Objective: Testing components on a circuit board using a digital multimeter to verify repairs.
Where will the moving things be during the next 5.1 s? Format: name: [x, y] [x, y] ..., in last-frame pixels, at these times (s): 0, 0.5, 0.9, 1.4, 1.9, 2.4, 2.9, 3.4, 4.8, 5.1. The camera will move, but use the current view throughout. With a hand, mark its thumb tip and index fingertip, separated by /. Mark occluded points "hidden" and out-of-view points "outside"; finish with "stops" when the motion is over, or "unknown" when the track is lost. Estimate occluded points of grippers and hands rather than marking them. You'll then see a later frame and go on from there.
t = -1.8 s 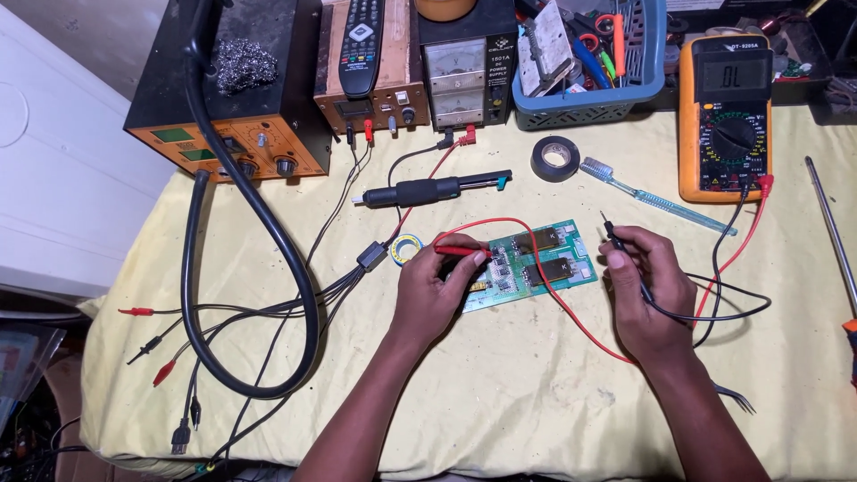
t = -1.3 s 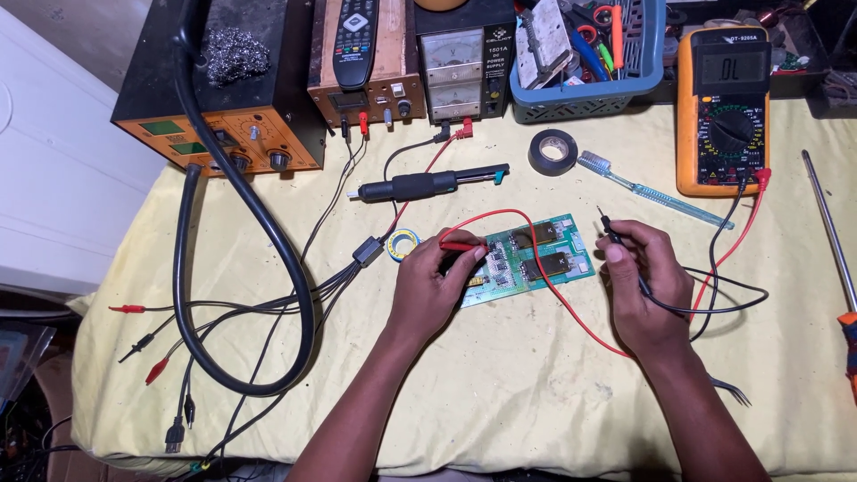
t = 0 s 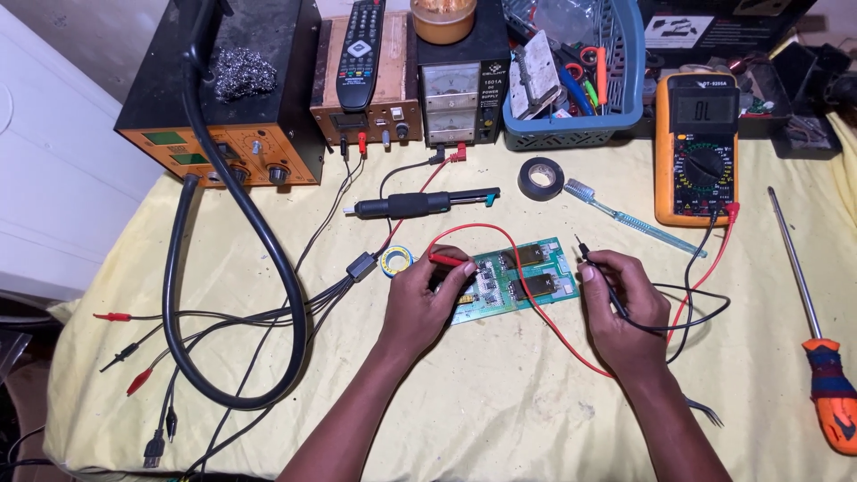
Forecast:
black multimeter probe: [599, 274] [597, 275] [596, 276] [594, 276] [599, 272] [589, 277] [582, 279] stops
right hand: [593, 267]/[592, 255] [589, 268]/[588, 256] [586, 267]/[578, 260] [585, 274]/[577, 264] [585, 268]/[584, 258] [579, 271]/[568, 258] [571, 276]/[557, 265] stops

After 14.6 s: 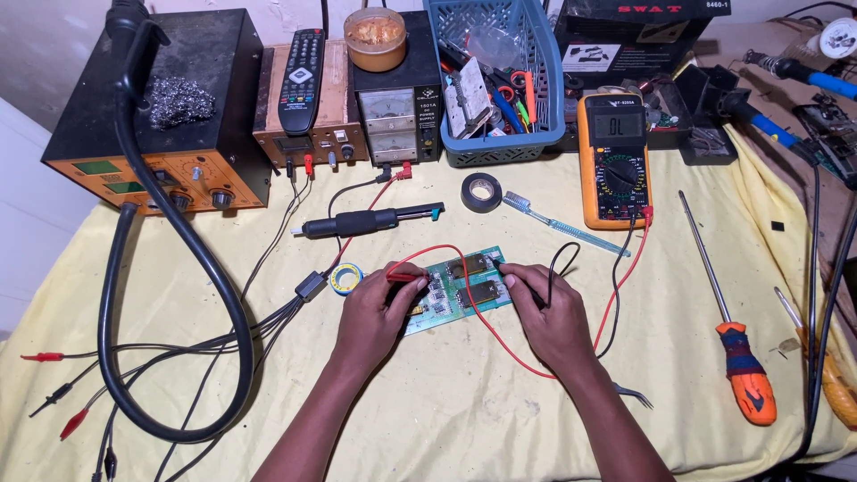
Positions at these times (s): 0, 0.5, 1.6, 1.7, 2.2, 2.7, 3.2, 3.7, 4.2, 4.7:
black multimeter probe: [521, 284] [519, 282] [518, 281] [519, 280] [519, 281] [518, 281] [519, 281] [533, 274] [477, 329] [452, 319]
right hand: [512, 279]/[499, 269] [510, 280]/[499, 270] [511, 280]/[498, 268] [510, 280]/[498, 269] [511, 280]/[500, 269] [512, 279]/[500, 269] [511, 278]/[499, 267] [522, 274]/[518, 257] [461, 326]/[452, 313] [444, 322]/[432, 314]

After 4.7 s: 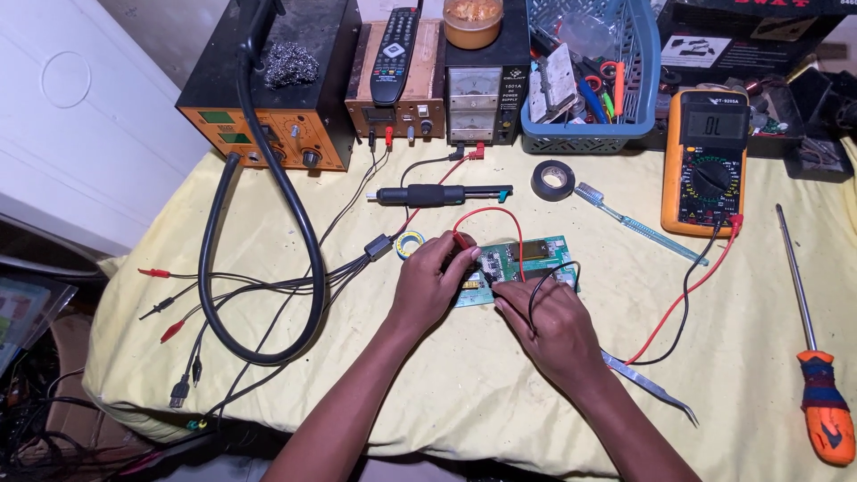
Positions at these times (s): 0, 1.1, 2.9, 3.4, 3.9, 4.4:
red multimeter probe: [466, 245] [473, 254] [580, 290] [578, 287] [577, 291] [598, 270]
black multimeter probe: [509, 297] [518, 309] [601, 263] [602, 259] [602, 263] [628, 268]
right hand: [500, 299]/[490, 290] [510, 304]/[500, 303] [601, 277]/[580, 277] [599, 274]/[578, 276] [597, 276]/[576, 277] [610, 273]/[603, 265]

